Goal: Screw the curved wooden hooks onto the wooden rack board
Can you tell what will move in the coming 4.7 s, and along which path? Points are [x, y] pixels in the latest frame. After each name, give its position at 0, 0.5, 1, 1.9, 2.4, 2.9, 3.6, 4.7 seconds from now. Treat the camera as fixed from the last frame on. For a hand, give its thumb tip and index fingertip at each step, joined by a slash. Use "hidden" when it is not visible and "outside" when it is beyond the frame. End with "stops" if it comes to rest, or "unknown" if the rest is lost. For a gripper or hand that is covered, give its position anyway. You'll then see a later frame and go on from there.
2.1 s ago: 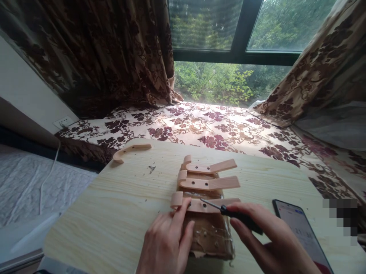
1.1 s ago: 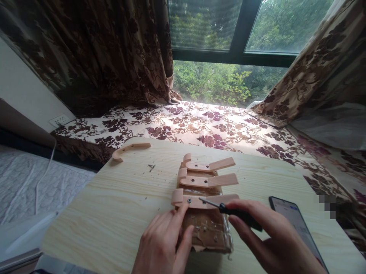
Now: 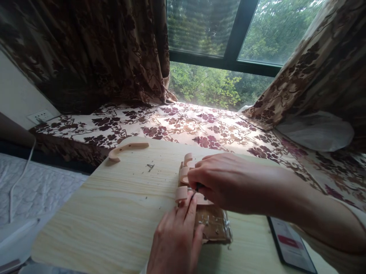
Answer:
black-handled screwdriver: [198, 186] [199, 183] [198, 182] [197, 182] [197, 182] [201, 170] stops
left hand: [197, 223]/[197, 197] [198, 223]/[197, 196] [196, 222]/[196, 196] [196, 222]/[198, 199] [194, 233]/[196, 198] [199, 221]/[198, 187] [197, 215]/[197, 188] [196, 212]/[196, 188]
right hand: [204, 188]/[210, 196] [207, 186]/[210, 191] [204, 182]/[210, 189] [204, 183]/[210, 191] [206, 184]/[209, 190] [208, 172]/[205, 175] [201, 171]/[205, 176] [201, 175]/[203, 178]

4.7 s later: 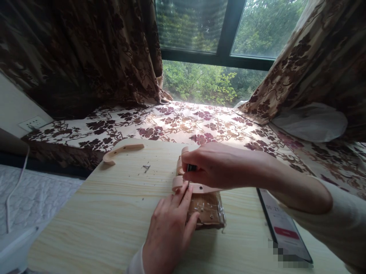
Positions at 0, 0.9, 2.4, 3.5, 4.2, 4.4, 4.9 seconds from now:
left hand: [191, 211]/[191, 187] [191, 210]/[192, 185] [193, 218]/[193, 184] [195, 206]/[194, 185] [194, 204]/[195, 185] stops
right hand: [192, 174]/[195, 177] [189, 172]/[197, 176] [192, 169]/[192, 167] [188, 171]/[199, 169] [191, 173]/[193, 171] [188, 171]/[198, 168] [192, 171]/[197, 167]

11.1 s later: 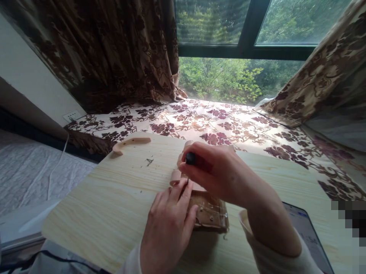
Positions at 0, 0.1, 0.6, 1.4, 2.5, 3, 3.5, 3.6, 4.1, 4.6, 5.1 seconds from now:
right hand: [184, 170]/[186, 168] [184, 167]/[189, 166] [184, 165]/[189, 162] [185, 166]/[192, 163] [185, 171]/[185, 168] [184, 168]/[188, 166] [184, 164]/[189, 166] [183, 166]/[188, 165] [184, 165]/[187, 163] [185, 169]/[187, 167] [183, 171]/[186, 171]

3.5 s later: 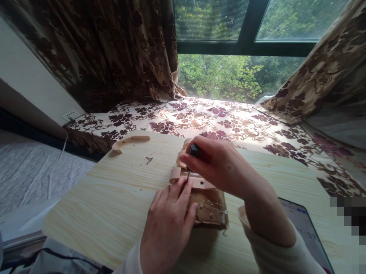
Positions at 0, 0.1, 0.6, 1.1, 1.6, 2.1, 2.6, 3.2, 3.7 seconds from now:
black-handled screwdriver: [193, 154] [192, 155] [191, 154] [190, 156] [190, 159] [197, 156] [184, 166] [184, 171] [178, 175]
left hand: [191, 202]/[193, 182] [191, 202]/[193, 182] [194, 204]/[194, 183] [194, 204]/[194, 182] [193, 203]/[194, 181] [193, 204]/[194, 181] [189, 201]/[192, 180] [185, 206]/[190, 187] [183, 207]/[188, 186]
right hand: [183, 161]/[189, 163] [182, 164]/[187, 163] [183, 163]/[186, 160] [184, 166]/[186, 164] [183, 169]/[185, 168] [191, 159]/[195, 160] [187, 169]/[188, 171] [189, 175]/[191, 180] [173, 161]/[179, 164]

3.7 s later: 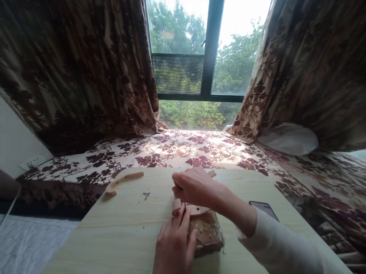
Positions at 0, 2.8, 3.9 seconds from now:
black-handled screwdriver: [184, 197] [185, 194] [183, 189]
right hand: [179, 187]/[182, 189] [190, 195]/[189, 200] [184, 190]/[188, 194]

